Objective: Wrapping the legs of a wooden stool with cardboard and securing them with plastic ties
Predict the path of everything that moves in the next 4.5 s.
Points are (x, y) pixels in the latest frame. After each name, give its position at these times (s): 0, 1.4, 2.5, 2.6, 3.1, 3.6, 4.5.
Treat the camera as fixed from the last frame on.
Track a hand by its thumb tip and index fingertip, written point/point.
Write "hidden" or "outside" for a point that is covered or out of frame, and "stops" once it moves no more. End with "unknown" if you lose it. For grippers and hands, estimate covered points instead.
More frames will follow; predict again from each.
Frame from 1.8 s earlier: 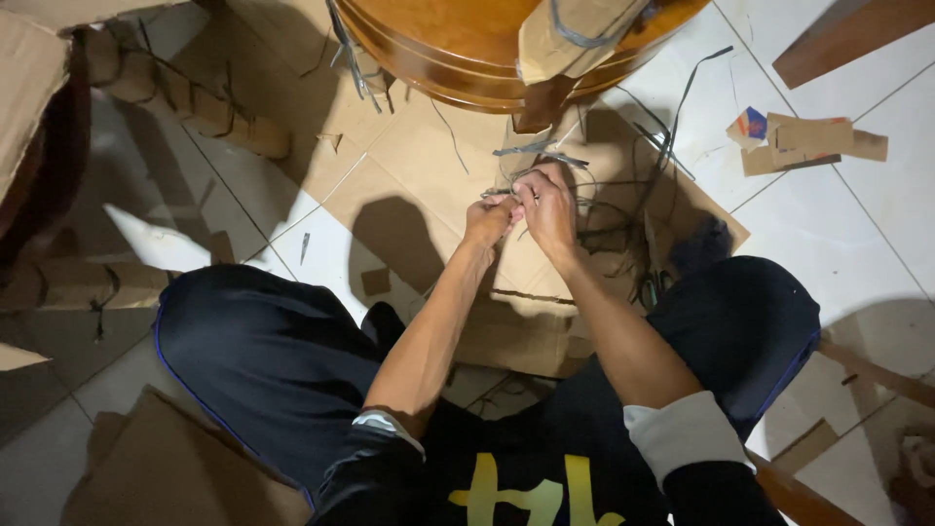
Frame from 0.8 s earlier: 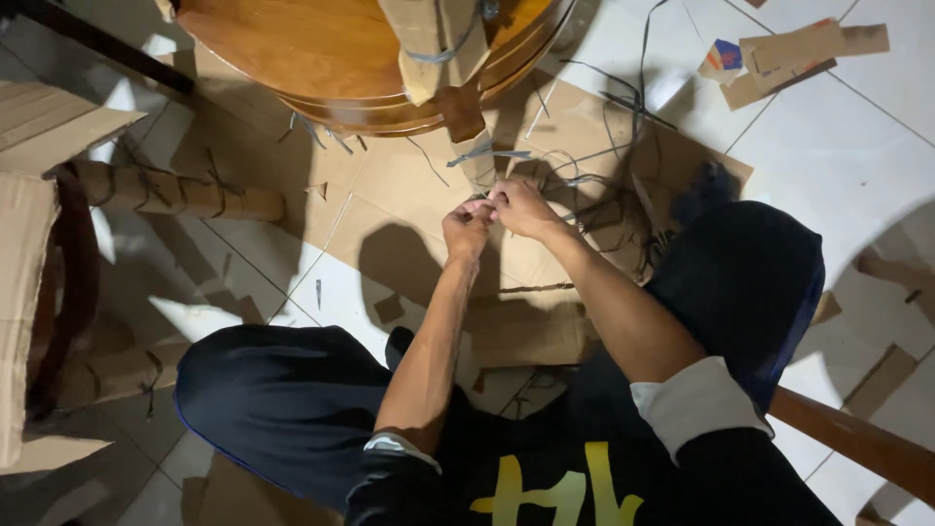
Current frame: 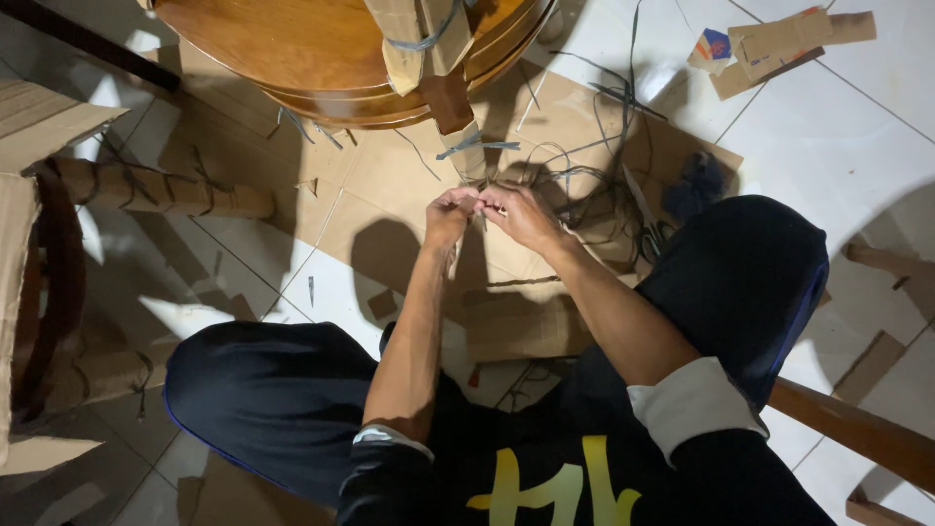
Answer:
left hand: (477, 199)/(476, 193) (494, 183)/(489, 175) (483, 208)/(486, 212) (483, 208)/(485, 209) (463, 209)/(465, 211) (473, 191)/(465, 194) (469, 184)/(468, 184)
right hand: (488, 214)/(485, 207) (487, 176)/(485, 179) (491, 185)/(487, 193) (502, 182)/(498, 184) (524, 152)/(520, 145) (511, 140)/(513, 139) (498, 162)/(496, 157)

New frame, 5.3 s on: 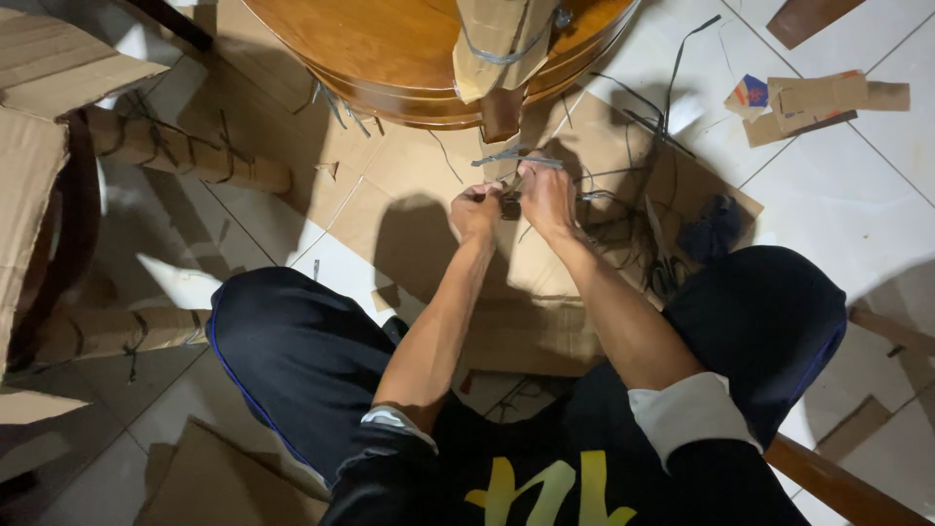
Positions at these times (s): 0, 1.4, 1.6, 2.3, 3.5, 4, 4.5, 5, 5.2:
left hand: (498, 188)/(492, 190) (507, 185)/(503, 185) (510, 184)/(506, 186) (513, 184)/(506, 188) (506, 204)/(507, 201) (494, 201)/(485, 206) (494, 194)/(488, 197) (509, 191)/(509, 194) (511, 186)/(512, 193)
right hand: (522, 169)/(519, 172) (515, 189)/(517, 189) (515, 191)/(517, 186) (518, 185)/(518, 179) (524, 166)/(521, 166) (519, 177)/(515, 169) (520, 182)/(518, 172) (527, 172)/(521, 175) (529, 168)/(522, 176)

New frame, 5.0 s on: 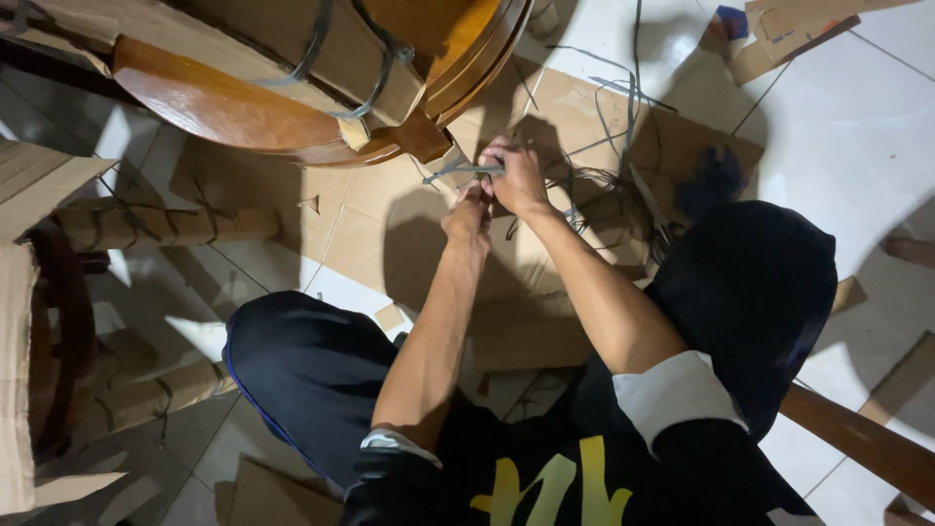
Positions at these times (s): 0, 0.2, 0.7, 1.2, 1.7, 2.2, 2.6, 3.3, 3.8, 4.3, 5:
left hand: (476, 185)/(477, 188) (479, 179)/(482, 186) (477, 167)/(484, 173) (476, 161)/(486, 173) (480, 165)/(480, 178) (480, 168)/(478, 177) (475, 174)/(468, 181) (471, 174)/(469, 180) (464, 176)/(463, 183) (493, 302)/(500, 309) (519, 277)/(505, 264)
right hand: (485, 163)/(479, 167) (484, 160)/(479, 169) (475, 173)/(474, 172) (488, 174)/(486, 177) (489, 163)/(489, 160) (485, 160)/(488, 157) (481, 160)/(478, 166) (484, 160)/(481, 162) (493, 144)/(488, 144) (467, 243)/(472, 247) (540, 226)/(542, 230)

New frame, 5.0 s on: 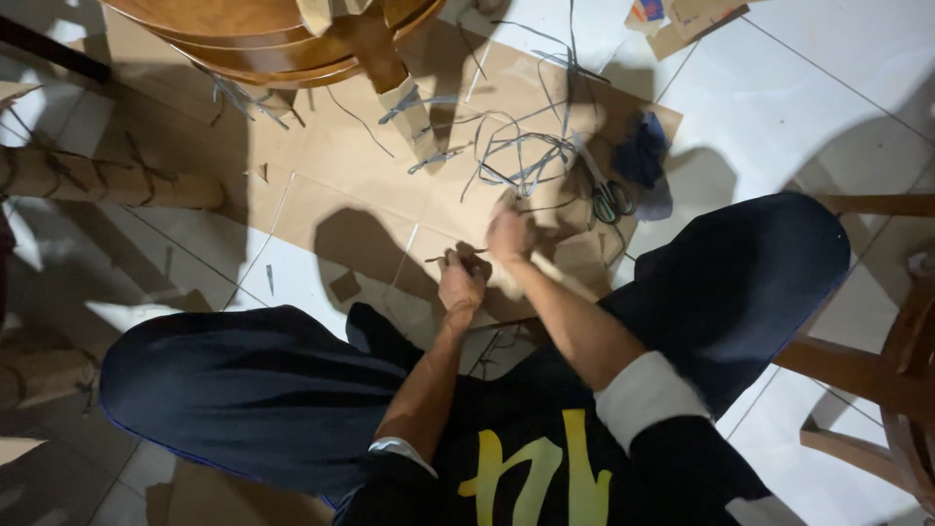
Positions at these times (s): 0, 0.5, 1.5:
black-handled scissors: (603, 191) (612, 190) (517, 207)
left hand: (482, 268)/(468, 257) (495, 277)/(480, 265) (460, 285)/(460, 284)
right hand: (500, 216)/(501, 221) (607, 202)/(634, 204) (507, 212)/(507, 212)

